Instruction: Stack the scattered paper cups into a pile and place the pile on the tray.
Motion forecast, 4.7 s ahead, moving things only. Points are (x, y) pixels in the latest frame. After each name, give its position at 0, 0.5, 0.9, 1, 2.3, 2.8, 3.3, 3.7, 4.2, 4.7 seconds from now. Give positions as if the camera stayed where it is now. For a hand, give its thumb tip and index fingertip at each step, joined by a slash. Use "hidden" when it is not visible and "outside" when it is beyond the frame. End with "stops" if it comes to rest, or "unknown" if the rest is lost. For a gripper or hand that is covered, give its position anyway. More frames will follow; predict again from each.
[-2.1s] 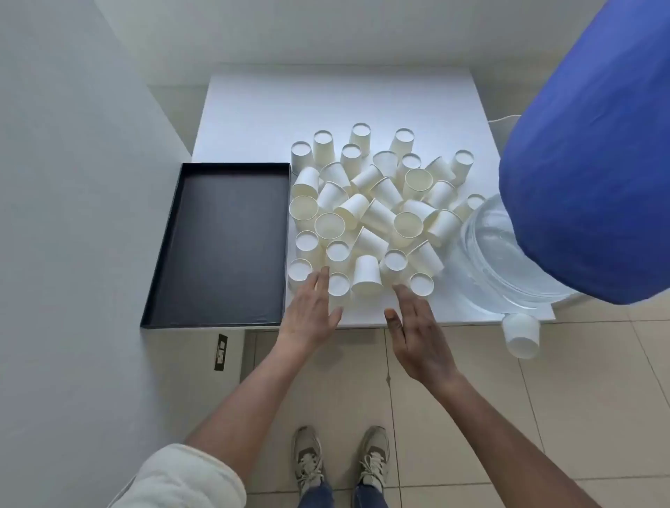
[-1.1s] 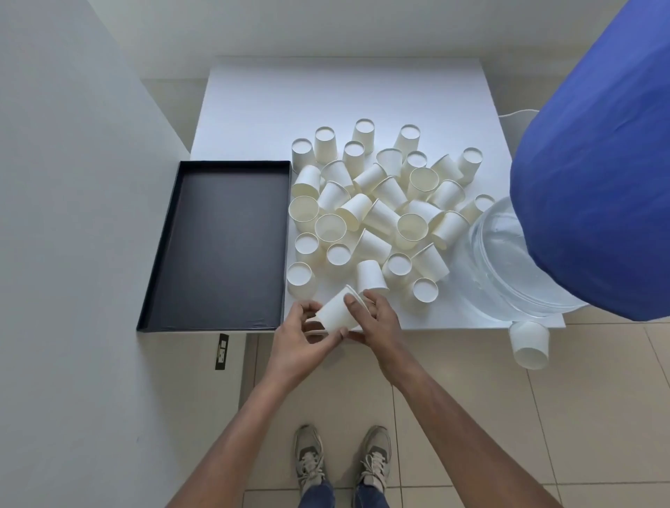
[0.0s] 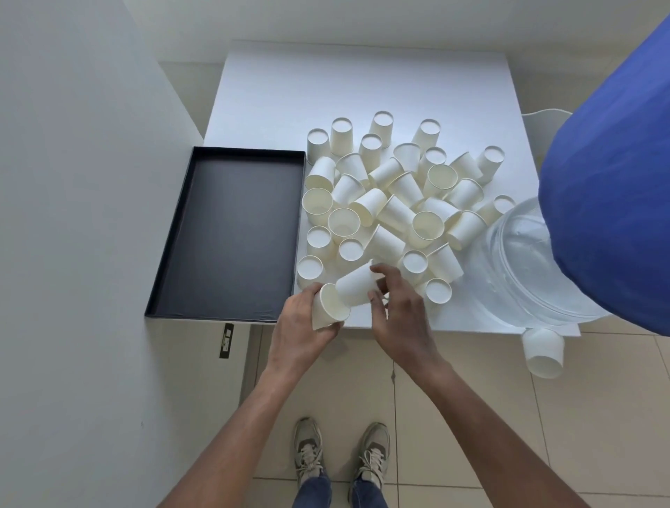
white paper cup (base of a stack): (329, 307) (312, 305) (277, 305) (275, 305) (319, 305) (320, 296) (314, 296) (321, 298) (335, 296) (344, 297)
white paper cup: (310, 272) (310, 272) hidden hidden (338, 276) hidden hidden hidden hidden hidden
white paper cup: (351, 255) (351, 255) (351, 255) (351, 255) (351, 255) (351, 255) (349, 254) (353, 268) (346, 253) (360, 268)
left hand: (342, 323)/(323, 286) (327, 318)/(305, 284) (293, 313)/(268, 283) (291, 314)/(266, 284) (342, 309)/(318, 267) (333, 308)/(313, 271) (328, 310)/(304, 270) (336, 312)/(312, 270) (349, 309)/(324, 266) (366, 306)/(336, 250)
right hand: (375, 293)/(372, 268) (339, 274)/(333, 274) (315, 279)/(295, 256) (323, 278)/(303, 260) (333, 283)/(354, 250) (345, 270)/(343, 259) (345, 280)/(342, 250) (351, 279)/(353, 260) (349, 267)/(371, 240) (353, 289)/(372, 254)

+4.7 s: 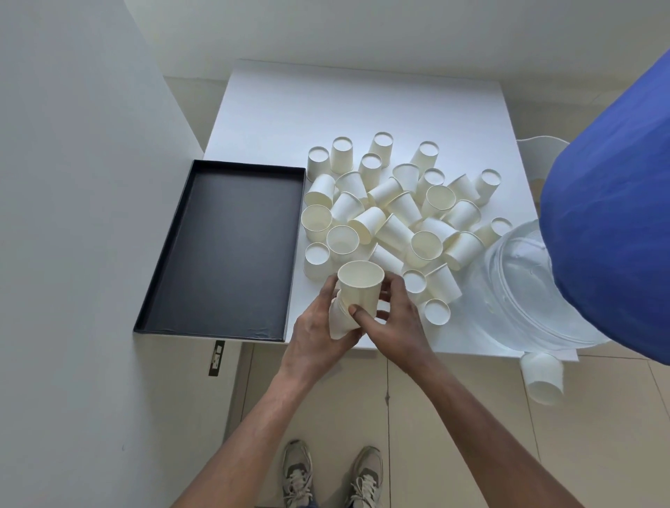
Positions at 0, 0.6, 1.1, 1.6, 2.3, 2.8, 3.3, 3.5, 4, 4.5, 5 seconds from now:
white paper cup (base of a stack): (343, 317) (346, 307) (333, 307) (333, 294) (336, 294) (329, 293) (331, 290) (342, 285) (345, 291) (344, 289) (342, 295)
white paper cup: (386, 260) (386, 260) (375, 260) (379, 237) (345, 275) hidden hidden hidden hidden hidden hidden
white paper cup: (342, 244) (342, 244) (342, 244) (342, 244) (342, 244) (345, 245) (356, 255) (353, 269) hidden hidden hidden
white paper cup: (424, 250) (424, 250) (424, 250) (424, 250) (424, 250) (424, 250) (424, 250) (424, 250) (424, 246) (379, 245) hidden
left hand: (366, 327)/(336, 269) (362, 323)/(340, 280) (347, 323)/(326, 280) (347, 311)/(324, 266) (350, 308)/(335, 262) (340, 310)/(322, 264) (344, 304)/(318, 254) (357, 298)/(335, 250) (353, 308)/(336, 260) (355, 305)/(329, 252) (349, 313)/(334, 267)
right hand: (352, 308)/(372, 274) (370, 287)/(364, 276) (381, 272)/(374, 259) (389, 250)/(393, 253) (348, 277)/(332, 280) (355, 265)/(351, 253) (375, 259)/(374, 262) (355, 284)/(353, 289) (423, 263)/(422, 263) (394, 254)/(394, 256) (399, 277)/(409, 263)

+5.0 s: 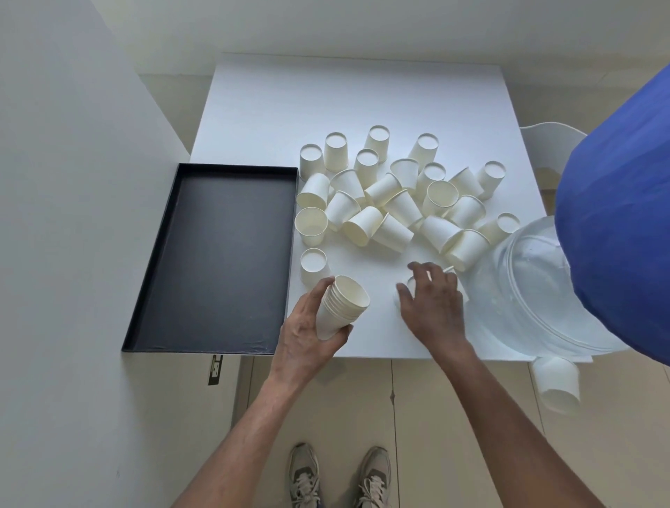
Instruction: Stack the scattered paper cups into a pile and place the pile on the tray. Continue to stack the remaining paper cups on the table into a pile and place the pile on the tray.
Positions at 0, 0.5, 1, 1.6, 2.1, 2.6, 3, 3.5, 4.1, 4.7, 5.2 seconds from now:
white paper cup (base of a stack): (340, 307) (335, 314) (321, 328) (291, 343) (242, 324) (194, 312) (155, 315) (142, 318) (138, 321) stops
white paper cup: (409, 292) (384, 262) (330, 300) hidden hidden hidden hidden hidden hidden hidden hidden
left hand: (349, 326)/(331, 278) (347, 334)/(327, 285) (340, 344)/(307, 282) (313, 351)/(270, 301) (225, 319)/(224, 316) (170, 332)/(203, 326) (138, 341)/(173, 323) (120, 345)/(165, 315) (117, 349)/(161, 323) (173, 322)/(191, 320) (292, 311)/(287, 299)
right hand: (401, 284)/(411, 268) (378, 274)/(402, 257) (329, 311)/(347, 264) (325, 315)/(312, 300) (246, 363)/(262, 325) (173, 337)/(195, 290) (138, 339)/(137, 299) (128, 340)/(126, 307) (145, 340)/(144, 312) (202, 308)/(221, 276) (332, 299)/(334, 283)

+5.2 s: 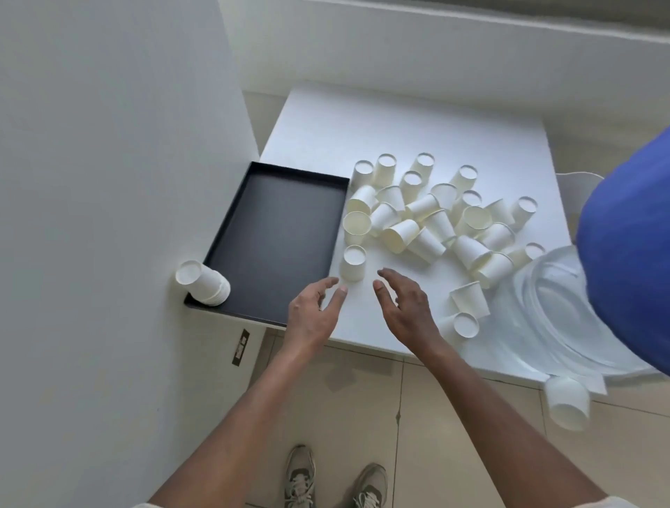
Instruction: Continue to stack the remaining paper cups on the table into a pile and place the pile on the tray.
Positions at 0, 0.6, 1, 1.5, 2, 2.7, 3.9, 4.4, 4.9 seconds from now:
white paper cup: (354, 263) (354, 263) (354, 263) (359, 265) (397, 271) (412, 279) (398, 266) hidden hidden
white paper cup (base of a stack): (356, 226) (356, 226) (356, 226) (356, 226) (356, 226) (359, 228) (390, 273) (395, 275) (392, 278)
white paper cup: (460, 328) (460, 328) (460, 328) (460, 328) (460, 328) (460, 328) (460, 328) (451, 330) (435, 289)
left hand: (343, 285)/(337, 278) (391, 293)/(380, 274) (377, 281)/(370, 261) (369, 274)/(360, 240) (404, 267)/(385, 260) (368, 238)/(352, 212) (403, 273)/(399, 247) (408, 285)/(396, 252) (406, 289)/(395, 254)
right hand: (377, 283)/(378, 273) (428, 291)/(426, 284) (420, 282)/(414, 288) (420, 277)/(414, 291) (416, 261)/(418, 271) (416, 256)/(426, 259) (394, 254)/(399, 249) (443, 332)/(462, 310) (431, 294)/(449, 273)

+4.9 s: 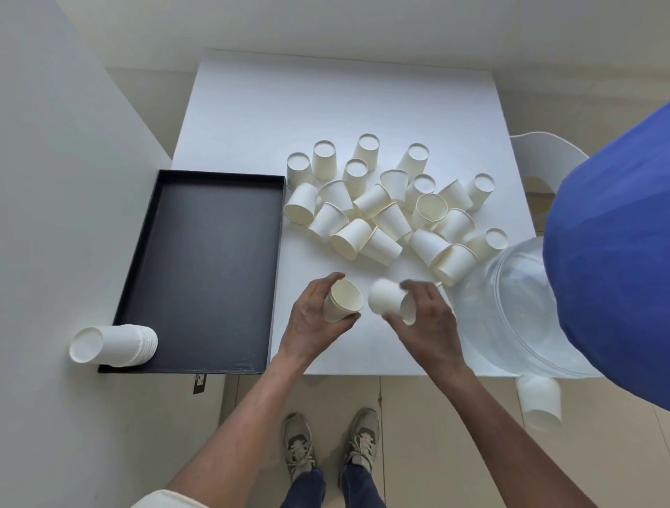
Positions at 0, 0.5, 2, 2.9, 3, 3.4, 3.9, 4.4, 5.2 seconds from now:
white paper cup (base of a stack): (341, 301) (332, 302) (345, 288) (338, 283) (338, 283) (335, 284) (325, 278) stops
white paper cup: (392, 301) (350, 276) hidden hidden hidden hidden hidden hidden hidden
white paper cup: (444, 297) (444, 297) (359, 271) hidden hidden hidden hidden hidden hidden
white paper cup: (381, 247) (381, 247) (381, 247) (385, 257) (388, 249) (357, 256) hidden hidden hidden
white paper cup: (351, 239) (351, 239) (351, 239) (351, 239) (351, 239) (351, 239) (352, 236) (369, 237) (343, 264)
left hand: (357, 315)/(340, 275) (353, 309)/(332, 264) (361, 299)/(338, 249) (353, 300)/(327, 258) (352, 300)/(326, 255) (351, 297)/(326, 249) (337, 293)/(319, 256) (335, 294)/(316, 253) (341, 295)/(320, 241)
right hand: (386, 316)/(402, 288) (339, 296)/(365, 253) (351, 283)/(357, 296) (374, 265)/(393, 240) (369, 252)/(398, 229) (341, 260)/(363, 240) (354, 245)/(342, 245) (388, 246)/(381, 256) (366, 264)/(375, 277)

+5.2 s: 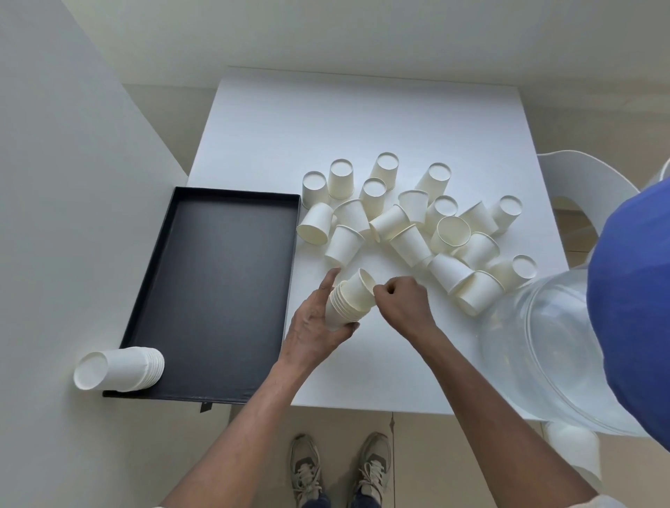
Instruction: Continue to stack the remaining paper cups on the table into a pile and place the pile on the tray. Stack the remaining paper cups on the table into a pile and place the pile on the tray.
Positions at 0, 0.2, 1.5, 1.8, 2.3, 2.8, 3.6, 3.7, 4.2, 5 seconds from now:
white paper cup (base of a stack): (342, 306) (343, 303) (324, 302) (322, 303) (282, 315) (227, 302) (144, 318) (143, 320) (138, 326) (123, 329)
white paper cup: (343, 246) (343, 246) (344, 271) (331, 288) hidden hidden hidden hidden hidden hidden
left hand: (355, 325)/(334, 266) (356, 320)/(344, 274) (339, 319)/(310, 266) (341, 322)/(309, 269) (296, 306)/(260, 281) (195, 307)/(225, 302) (154, 334)/(176, 322) (152, 332)/(174, 323) (153, 343)/(176, 327) (185, 318)/(198, 314)
right hand: (383, 292)/(392, 307) (364, 292)/(371, 307) (346, 278)/(353, 280) (339, 286)/(338, 300) (308, 302)/(302, 301) (230, 325)/(244, 288) (137, 339)/(136, 302) (135, 341)/(137, 303) (163, 338)/(154, 322) (215, 313)/(211, 295)

